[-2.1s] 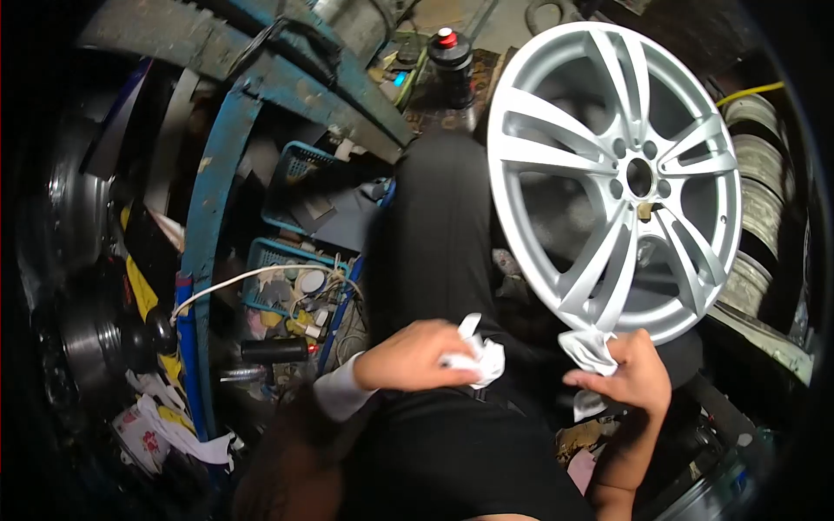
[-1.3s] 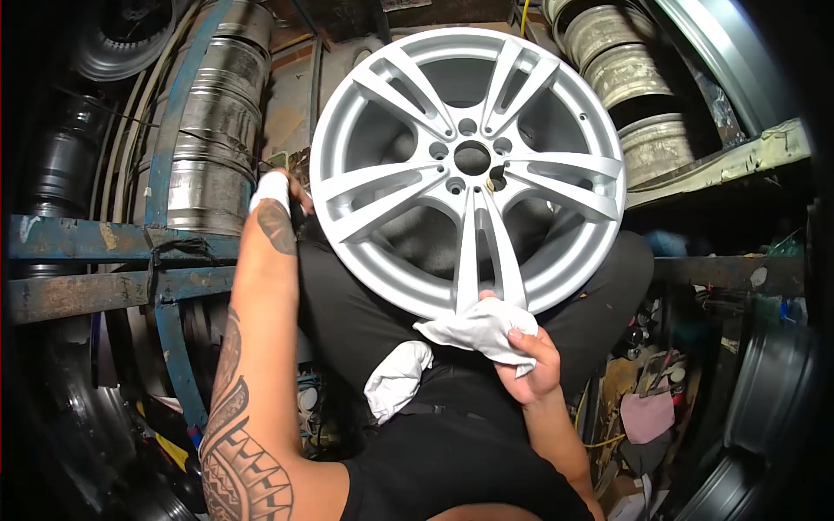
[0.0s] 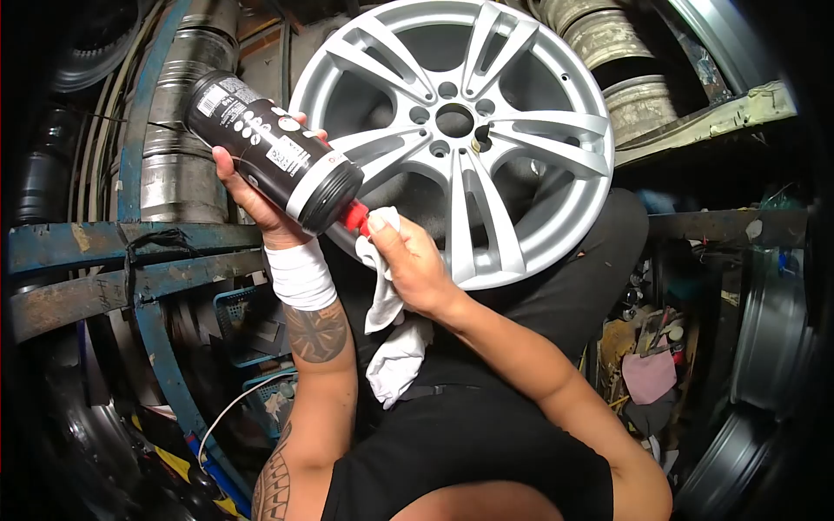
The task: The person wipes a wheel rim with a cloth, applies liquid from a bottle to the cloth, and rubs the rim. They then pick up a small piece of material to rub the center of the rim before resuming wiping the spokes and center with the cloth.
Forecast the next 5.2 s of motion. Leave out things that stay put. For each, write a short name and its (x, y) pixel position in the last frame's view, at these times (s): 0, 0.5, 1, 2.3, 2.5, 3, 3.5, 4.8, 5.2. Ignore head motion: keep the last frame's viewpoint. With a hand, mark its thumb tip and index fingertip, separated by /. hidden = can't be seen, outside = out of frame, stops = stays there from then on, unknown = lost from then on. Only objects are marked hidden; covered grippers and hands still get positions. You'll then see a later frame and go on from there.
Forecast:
white cloth: (380, 267) (382, 261) (383, 265) (473, 278) (497, 271) (503, 277) (534, 293) (488, 273) (489, 277)
white cloth: (399, 361) (399, 361) (399, 361) (399, 361) (399, 361) (399, 361) (399, 361) (423, 322) (424, 331)
black bottle with red nozzle: (274, 152) (260, 157) (235, 153) (263, 161) stops
left hand: (209, 157)/(277, 108) (206, 174)/(262, 120) (198, 168)/(232, 118) (244, 105)/(242, 101) (438, 217)/(451, 185) (505, 294)/(496, 249) (515, 369)/(521, 332) (406, 321)/(423, 302) (420, 338)/(430, 322)
right hand: (371, 222)/(357, 240) (414, 215)/(375, 222) (425, 225)/(379, 229) (519, 248)/(462, 242) (547, 246)/(493, 229) (535, 253)/(484, 243) (530, 296)/(508, 296) (487, 305)/(503, 288) (495, 305)/(503, 291)

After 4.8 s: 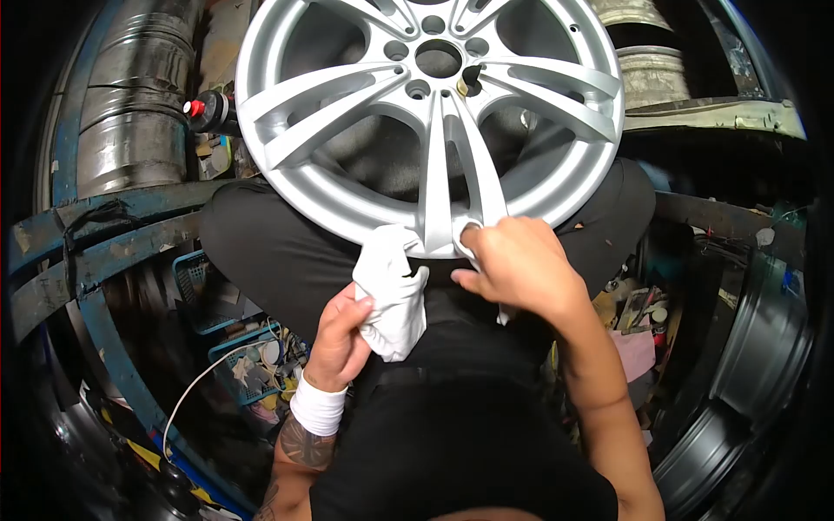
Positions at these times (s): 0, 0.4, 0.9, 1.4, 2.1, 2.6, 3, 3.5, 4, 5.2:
white cloth: (390, 293) (391, 304) (314, 313) (345, 185) (352, 178) stops
left hand: (368, 296)/(389, 271) (385, 317)/(397, 295) (273, 299)/(291, 283) (381, 183)/(367, 174) (383, 182)/(368, 172) (381, 176)/(366, 167) stops
right hand: (466, 278)/(486, 258) (476, 278)/(485, 262) (484, 265)/(484, 263) (475, 280)/(486, 262) (471, 284)/(487, 264) (456, 286)/(472, 262) (474, 289)/(489, 266) (468, 277)/(489, 253) (472, 272)/(491, 263) (475, 258)/(484, 257)

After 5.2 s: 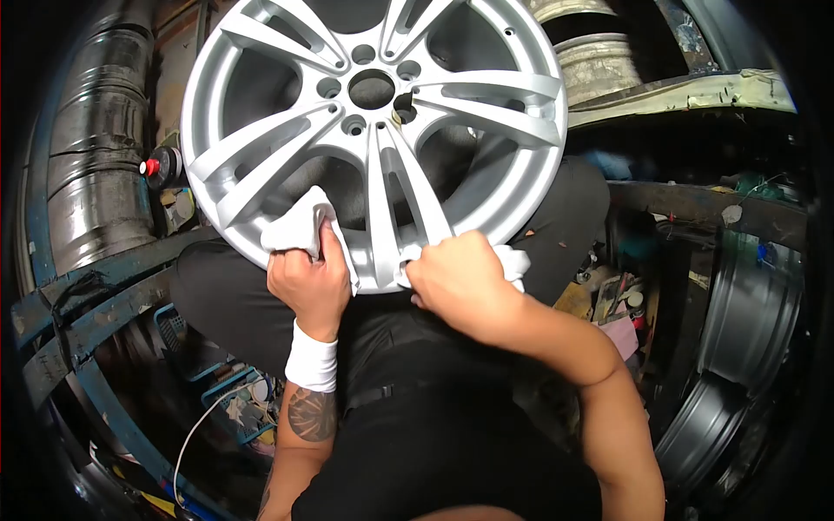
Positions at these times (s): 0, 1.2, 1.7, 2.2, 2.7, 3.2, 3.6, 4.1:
white cloth: (414, 263) (421, 276) (420, 282) (416, 278) (415, 274) (409, 257) (421, 259) (410, 262)
white cloth: (304, 225) (304, 225) (308, 224) (315, 220) (313, 222) (318, 220) (373, 233) (477, 126)
left hand: (326, 223)/(313, 212) (331, 226)/(319, 212) (333, 224)/(318, 220) (337, 223)/(321, 239) (334, 227)/(320, 240) (334, 231)/(322, 235) (382, 243)/(380, 220) (477, 101)/(464, 77)
right hand: (426, 287)/(434, 285) (423, 302)/(430, 293) (420, 322)/(438, 305) (429, 304)/(438, 301) (427, 301)/(437, 293) (424, 297)/(438, 281) (416, 291)/(428, 276) (410, 294)/(428, 275)

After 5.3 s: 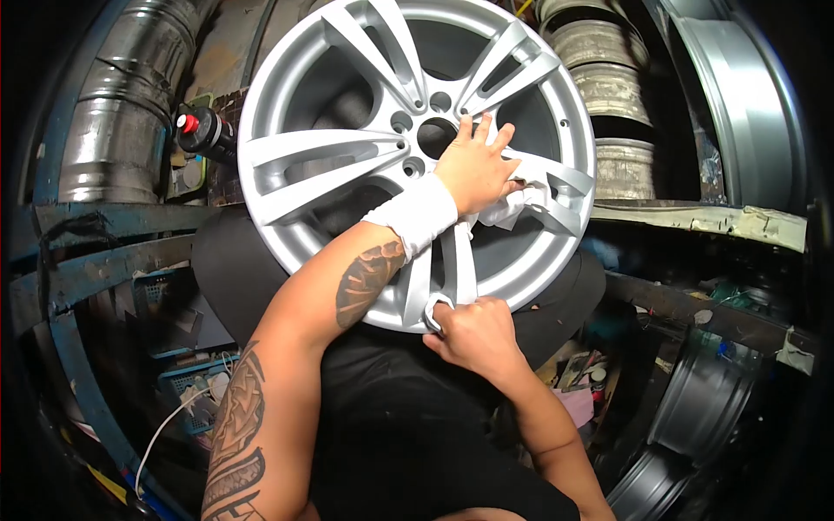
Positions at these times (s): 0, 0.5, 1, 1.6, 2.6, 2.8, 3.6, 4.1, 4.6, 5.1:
white cloth: (437, 310) hidden hidden (445, 325) (439, 321) (442, 319) (484, 328) (495, 337) (499, 333) (494, 291)
white cloth: (512, 195) (565, 296) (501, 268) (375, 402) (340, 378) (340, 378) (340, 378) (340, 378) (340, 378) hidden
small gray sandpaper piece: hidden hidden hidden (153, 360) (174, 326) (175, 342) (471, 401) (508, 306) (561, 100) (488, 88)
left hand: (515, 186)/(506, 163) (529, 298)/(529, 275) (479, 277)/(479, 251) (354, 419)/(358, 404) (173, 331)/(166, 332) (172, 334)/(176, 316) (465, 350)/(472, 345) (497, 271)/(512, 268) (510, 308)/(525, 313) (495, 333)/(509, 328)
right hand: (430, 339)/(453, 327) (435, 332)/(440, 307) (427, 344)/(461, 334) (441, 347)/(461, 335) (428, 342)/(454, 332) (431, 349)/(456, 334) (495, 372)/(464, 320) (509, 306)/(546, 257) (534, 132)/(546, 124) (495, 129)/(491, 119)

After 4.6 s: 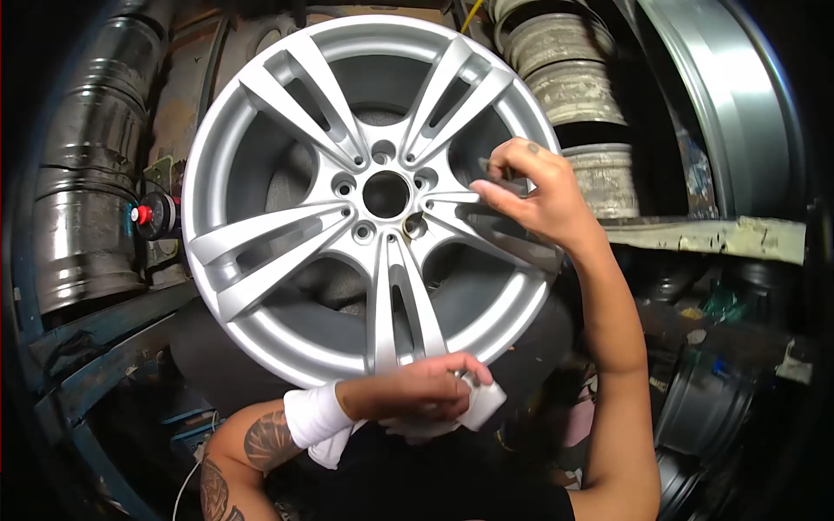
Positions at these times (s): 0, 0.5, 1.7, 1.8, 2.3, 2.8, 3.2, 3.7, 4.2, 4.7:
white cloth: (463, 410) (457, 365) (446, 361) (452, 364) (447, 368) (448, 374) (447, 375) (448, 379) (445, 385) hidden
small gray sandpaper piece: (499, 172) (419, 148) (415, 148) (417, 150) (415, 154) (416, 159) (413, 163) (412, 167) (413, 168) (201, 422)
left hand: (470, 389)/(492, 383) (457, 412)/(474, 402) (453, 413)/(467, 406) (454, 418)/(467, 410) (454, 418)/(466, 411) (455, 422)/(466, 418) (452, 424)/(464, 419) (454, 429)/(464, 426) (453, 433)/(462, 429) (463, 440)/(469, 429)
right hand: (484, 185)/(498, 172) (446, 176)/(439, 166) (450, 171)/(434, 162) (453, 171)/(438, 162) (457, 169)/(434, 163) (466, 170)/(441, 164) (459, 172)/(435, 163) (463, 185)/(438, 167) (458, 174)/(437, 164) (340, 340)/(286, 335)

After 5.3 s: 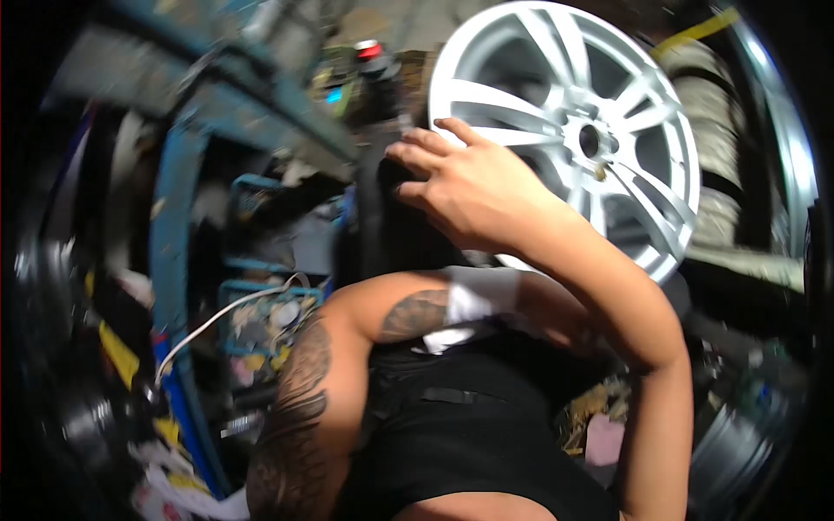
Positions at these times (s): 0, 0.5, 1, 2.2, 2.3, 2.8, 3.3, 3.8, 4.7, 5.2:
white cloth: hidden (618, 339) (620, 338) (547, 383) (615, 349) (576, 288) (571, 278) (570, 288) stops
white cloth: (450, 339) (450, 339) (450, 339) (450, 339) (450, 339) (471, 322) (457, 305) (438, 237) stops
left hand: (579, 349)/(585, 347) (588, 371)/(586, 369) (578, 366)/(583, 363) (547, 377)/(555, 364) (541, 342)/(541, 327) (459, 337)/(463, 310) (466, 279)/(464, 263) (423, 191)/(424, 173) (422, 181)/(426, 176) (435, 188)/(425, 173)
right hand: (429, 209)/(407, 188) (629, 360)/(630, 332) (635, 346)/(622, 323) (566, 405)/(554, 393) (620, 358)/(610, 349) (558, 321)/(583, 316) (551, 316)/(575, 302) (577, 313)/(576, 318) (552, 322)/(567, 320) (567, 318)/(568, 320)

